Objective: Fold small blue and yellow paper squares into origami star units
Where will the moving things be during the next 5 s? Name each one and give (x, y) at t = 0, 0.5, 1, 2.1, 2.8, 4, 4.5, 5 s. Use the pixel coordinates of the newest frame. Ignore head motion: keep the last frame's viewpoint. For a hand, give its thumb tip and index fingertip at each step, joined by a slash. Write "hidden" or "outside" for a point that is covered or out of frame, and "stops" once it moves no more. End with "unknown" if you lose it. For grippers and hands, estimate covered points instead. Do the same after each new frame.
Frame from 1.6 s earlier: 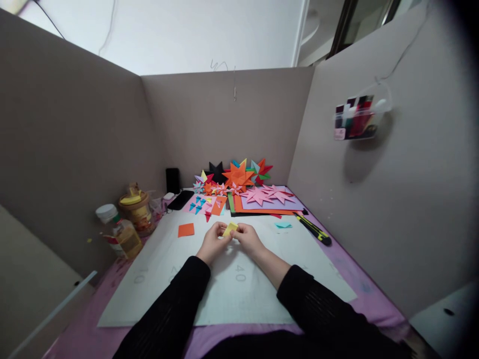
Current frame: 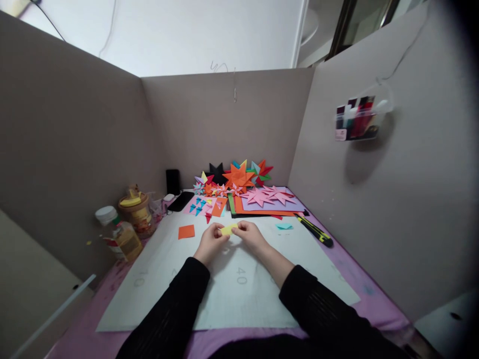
left hand: (230, 236)/(224, 230) (220, 227)/(214, 222) (227, 229)/(228, 232) (229, 236)/(225, 228) (229, 237)/(227, 227) (235, 239)/(231, 232) (236, 238)/(231, 232) (232, 233)/(228, 232)
right hand: (232, 231)/(238, 235) (230, 235)/(234, 238) (235, 235)/(233, 236) (241, 234)/(232, 225) (233, 234)/(233, 234) (236, 235)/(237, 235) stops

